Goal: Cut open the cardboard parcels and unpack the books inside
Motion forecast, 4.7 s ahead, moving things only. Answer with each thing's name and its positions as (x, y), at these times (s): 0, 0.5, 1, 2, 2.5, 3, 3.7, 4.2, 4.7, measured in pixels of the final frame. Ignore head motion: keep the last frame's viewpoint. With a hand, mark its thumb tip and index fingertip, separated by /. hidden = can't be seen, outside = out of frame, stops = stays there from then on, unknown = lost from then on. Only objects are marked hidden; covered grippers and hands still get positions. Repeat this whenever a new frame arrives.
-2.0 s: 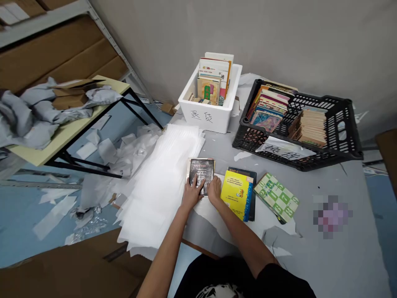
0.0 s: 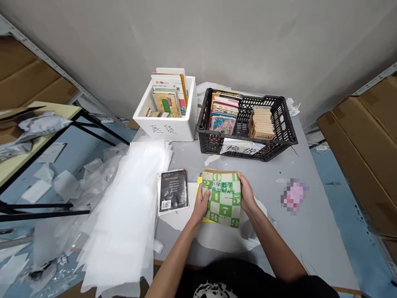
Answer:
green checkered book: (221, 198) (186, 191) (169, 200) (174, 190) (170, 190) stops
yellow cartoon book with blue spine: (200, 186) (200, 186) (200, 186) (208, 201) (210, 199) (210, 196) (223, 182) (228, 193) (233, 206)
dark book with amber cover picture: (219, 184) (219, 184) (219, 184) (219, 184) (222, 182) (225, 184) (219, 180) (218, 196) (221, 187)
left hand: (208, 188)/(208, 181) (168, 190)/(171, 186) (151, 202)/(156, 200) (176, 190)/(168, 183) (202, 197)/(202, 194) (201, 194)/(199, 191) (222, 197)/(218, 187) (214, 192)/(205, 187) (209, 180)/(209, 181)
right hand: (237, 174)/(235, 178) (200, 194)/(198, 198) (179, 205)/(179, 212) (214, 197)/(217, 191) (215, 196)/(218, 191) unknown

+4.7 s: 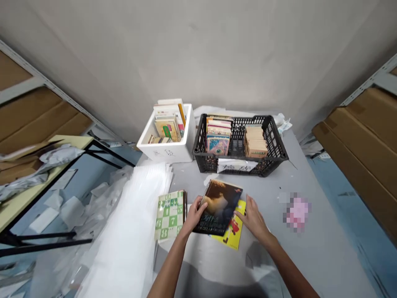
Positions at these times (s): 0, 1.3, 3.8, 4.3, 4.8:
yellow cartoon book with blue spine: (233, 227) (225, 180) stops
dark book with amber cover picture: (218, 208) (241, 100) (213, 114) stops
left hand: (207, 200)/(207, 201) (221, 141)/(220, 122) (213, 143)/(211, 135) unknown
right hand: (237, 208)/(243, 194) (254, 97)/(255, 98) (218, 143)/(221, 138) (220, 145)/(221, 137) (234, 145)/(231, 137)

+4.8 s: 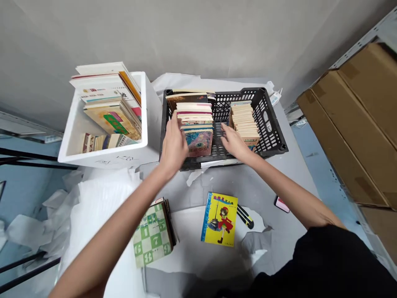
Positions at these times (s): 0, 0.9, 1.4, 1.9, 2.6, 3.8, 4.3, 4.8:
yellow cartoon book with blue spine: (220, 219) (222, 229) (237, 172) (219, 106) (188, 129) hidden (194, 132) (194, 132)
left hand: (187, 137)/(184, 121) (212, 212)/(213, 211) (194, 146)/(201, 139) (196, 139)/(200, 131) (194, 152)/(200, 145) unknown
right hand: (221, 143)/(216, 130) (231, 218)/(236, 205) (257, 152)/(253, 142) (232, 92)/(230, 94) (194, 125)/(194, 121) unknown

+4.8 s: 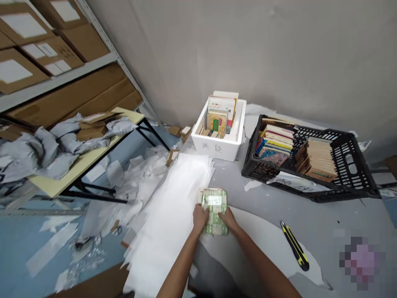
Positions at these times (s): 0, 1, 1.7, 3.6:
green checkered book: (214, 211) (220, 196) (236, 91) hidden
left hand: (207, 208)/(203, 206) (209, 189)/(209, 185) (214, 118)/(218, 111) (217, 120)/(215, 110)

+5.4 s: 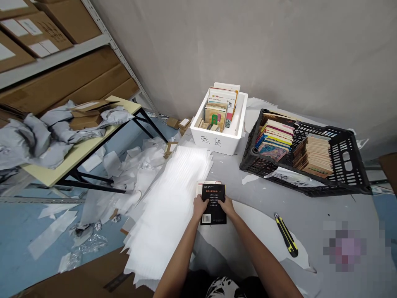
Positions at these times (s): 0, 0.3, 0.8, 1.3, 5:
book with black back and ochre front: (213, 204) (220, 194) (216, 203) (218, 175) (215, 121)
blue and white textbook: (202, 185) (202, 185) (202, 185) (202, 185) (209, 199)
left hand: (207, 199)/(205, 197) (218, 202)/(217, 196) (208, 201)/(206, 193) (207, 179)/(208, 171) (200, 197)/(198, 190)

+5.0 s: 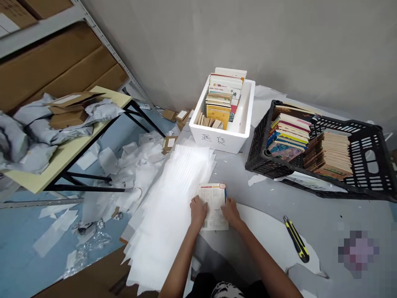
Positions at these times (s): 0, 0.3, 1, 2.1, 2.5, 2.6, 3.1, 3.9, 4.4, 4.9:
blue and white textbook: (214, 206) (215, 208) (221, 213) (261, 80) (251, 58) (248, 60) (230, 74) (218, 85) (219, 88) (219, 88)
left hand: (204, 202)/(201, 195) (204, 204)/(200, 199) (208, 198)/(214, 192) (218, 92)/(220, 93) (226, 95)/(222, 94) (227, 95)/(221, 94) (223, 101)/(219, 103) (220, 94)/(220, 93) (210, 94)/(206, 90) (216, 96)/(213, 89)
right hand: (223, 207)/(222, 200) (224, 204)/(224, 200) (226, 198)/(228, 182) (272, 69)/(264, 72) (261, 50)/(256, 55) (257, 53)/(253, 57) (240, 63)/(237, 66) (231, 85)/(229, 83) unknown

